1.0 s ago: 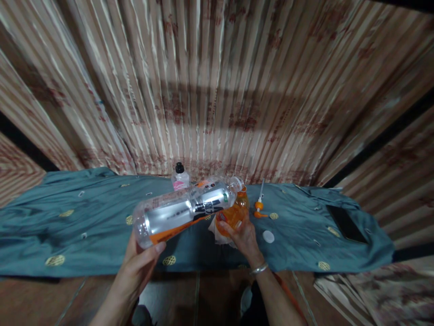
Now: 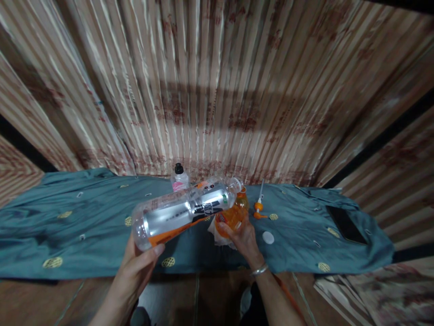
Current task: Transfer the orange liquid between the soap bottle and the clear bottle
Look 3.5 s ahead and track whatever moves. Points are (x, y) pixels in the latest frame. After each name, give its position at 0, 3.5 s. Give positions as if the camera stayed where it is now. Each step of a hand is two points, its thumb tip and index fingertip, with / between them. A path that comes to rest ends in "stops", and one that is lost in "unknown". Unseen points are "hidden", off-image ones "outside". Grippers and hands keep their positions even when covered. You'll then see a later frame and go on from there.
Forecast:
left hand: (168, 236)/(154, 205) (161, 245)/(154, 215)

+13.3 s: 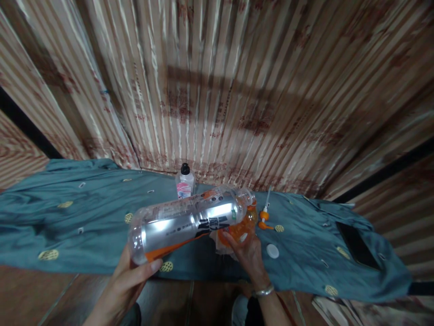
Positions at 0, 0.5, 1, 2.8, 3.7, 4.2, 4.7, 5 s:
left hand: (167, 249)/(157, 208) (167, 252)/(161, 211) (167, 255)/(163, 213) (169, 255)/(165, 211) (168, 254)/(163, 212) (167, 254)/(163, 215) (166, 253)/(160, 212) (165, 253)/(162, 218)

